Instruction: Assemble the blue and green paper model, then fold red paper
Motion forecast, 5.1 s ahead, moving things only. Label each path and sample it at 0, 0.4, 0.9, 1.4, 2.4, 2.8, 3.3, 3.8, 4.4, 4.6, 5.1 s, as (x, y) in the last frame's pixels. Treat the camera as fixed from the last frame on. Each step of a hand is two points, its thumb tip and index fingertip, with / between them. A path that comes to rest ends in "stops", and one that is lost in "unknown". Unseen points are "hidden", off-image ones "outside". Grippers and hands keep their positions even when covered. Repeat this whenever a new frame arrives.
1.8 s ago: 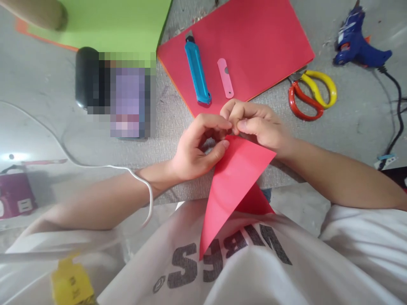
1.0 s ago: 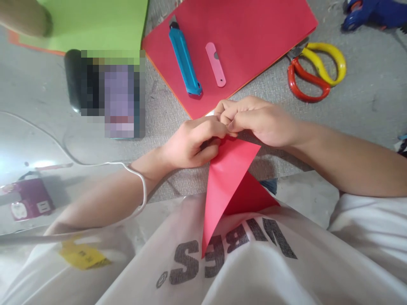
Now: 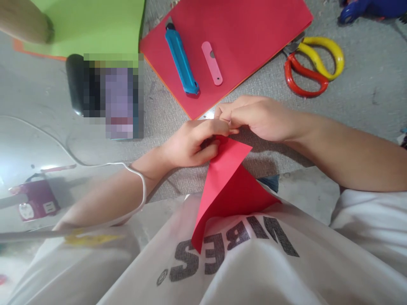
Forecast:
folded red paper sheet: (229, 182) (228, 184) (228, 184) (229, 181) (213, 157) (227, 149) (239, 135) (236, 150) (240, 154) stops
left hand: (222, 149)/(225, 142) (218, 150)/(228, 144) (217, 148)/(228, 146) (214, 137)/(202, 121) (203, 98)/(194, 100) (207, 108)/(213, 97) (209, 120)/(227, 111) (220, 116)/(225, 123) (226, 121)/(220, 129) (227, 123)/(217, 131) (225, 122)/(214, 131)
right hand: (212, 119)/(239, 130) (214, 124)/(240, 133) (213, 121)/(246, 123) (210, 123)/(242, 130) (202, 134)/(216, 132) (210, 118)/(216, 116) (215, 91)/(237, 96) (202, 107)/(235, 108) (193, 109)/(240, 113) (191, 114)/(239, 113) (200, 120)/(240, 111)

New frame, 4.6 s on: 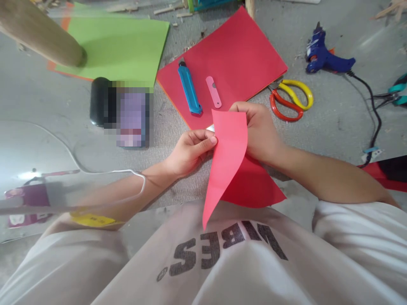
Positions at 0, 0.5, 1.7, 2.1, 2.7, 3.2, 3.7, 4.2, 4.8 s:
folded red paper sheet: (234, 164) (234, 164) (229, 156) (232, 155) (229, 146) (217, 147) (222, 154) (225, 147) (223, 102)
left hand: (225, 139)/(216, 144) (223, 138)/(214, 144) (222, 137)/(214, 148) (224, 140)/(214, 151) (216, 131)/(207, 145) (207, 123)/(213, 142) (217, 131)/(219, 154) (218, 136)/(223, 147) (193, 128)/(206, 123)
right hand: (198, 131)/(234, 132) (203, 136)/(234, 131) (213, 121)/(231, 128) (210, 124)/(239, 129) (205, 130)/(227, 130) (207, 126)/(231, 130) (211, 145)/(222, 140) (210, 140)/(223, 139) (230, 93)/(238, 99)

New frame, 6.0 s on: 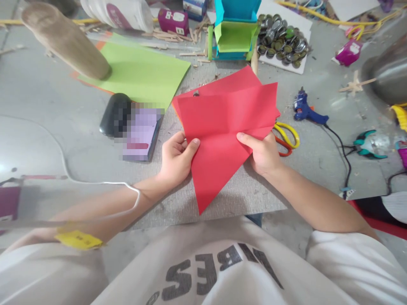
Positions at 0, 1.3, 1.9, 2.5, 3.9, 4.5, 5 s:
folded red paper sheet: (223, 136) (226, 157) (230, 185) (228, 190) (232, 182) (235, 175) (238, 178)
left hand: (206, 138)/(199, 137) (191, 142)/(190, 143) (204, 155)/(200, 159) (218, 166)/(217, 164) (217, 161)/(215, 163) (210, 170)/(209, 169) (218, 188)/(234, 176)
right hand: (233, 134)/(239, 121) (250, 128)/(243, 132) (249, 143)/(240, 139) (213, 173)/(223, 173) (212, 166)/(229, 168) (218, 151)/(232, 158) (224, 148)/(233, 153)

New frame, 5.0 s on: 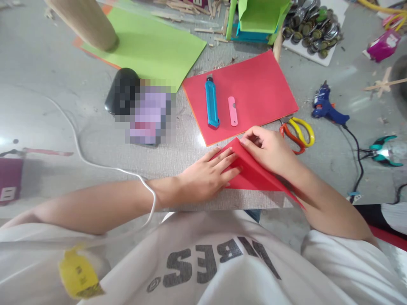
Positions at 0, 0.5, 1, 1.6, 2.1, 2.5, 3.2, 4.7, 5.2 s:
folded red paper sheet: (245, 172) (250, 162) (245, 164) (244, 164) (247, 165) (245, 163) (239, 165) (249, 164) (257, 153)
left hand: (223, 181)/(240, 169) (224, 181)/(240, 162) (221, 180)/(235, 160) (224, 179)/(235, 159) (224, 179)/(238, 151) (226, 179)/(234, 146) (226, 178)/(231, 141) (222, 176)/(240, 165) (228, 178)/(243, 160)
right hand: (235, 140)/(243, 146) (238, 144)/(244, 148) (238, 141)/(238, 145) (235, 141)/(228, 141) (238, 139)/(233, 144) (240, 141)/(233, 146) (236, 148)/(234, 145) (246, 147)/(247, 146) (249, 133)/(255, 139)

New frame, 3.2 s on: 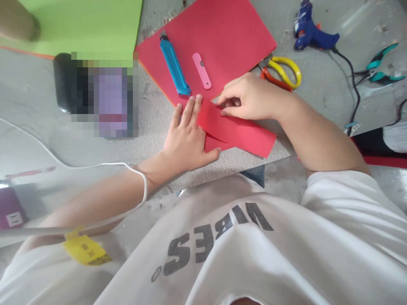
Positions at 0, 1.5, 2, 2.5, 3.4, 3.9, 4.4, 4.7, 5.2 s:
folded red paper sheet: (228, 131) (237, 128) (243, 113) (241, 119) (228, 134) (227, 141) (230, 139) stops
left hand: (218, 149)/(212, 109) (212, 148)/(229, 131) (219, 148)/(231, 125) (221, 148)/(233, 120) (212, 137)/(215, 105) (210, 142)/(222, 132) (216, 139)/(233, 124) stops
right hand: (218, 113)/(216, 112) (230, 110)/(230, 108) (229, 92)/(237, 98) (235, 109)/(237, 108) (222, 120)/(229, 100) (230, 134)/(224, 101) (235, 144)/(239, 109) (240, 149)/(241, 117) (248, 146)/(236, 136)

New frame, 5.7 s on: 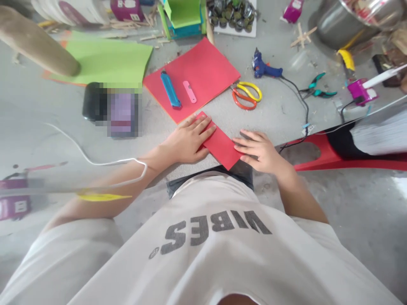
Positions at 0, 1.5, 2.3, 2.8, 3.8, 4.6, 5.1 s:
folded red paper sheet: (215, 141) (205, 121) (203, 150) (204, 151) (193, 143) (199, 146) (198, 147)
small pink utility knife: (189, 91) (189, 91) (189, 91) (189, 91) (189, 91) (188, 75) (201, 115)
left hand: (208, 148)/(215, 127) (260, 145)/(251, 140) (207, 149)/(201, 127) (206, 148)/(197, 122) (192, 143)/(187, 117) (198, 144)/(199, 128) (200, 146)/(193, 135)
right hand: (239, 155)/(228, 151) (227, 154)/(227, 146) (212, 162)/(209, 149) (220, 173)/(216, 156) (195, 104)/(193, 98) (186, 79)/(191, 79) (205, 114)/(205, 119)

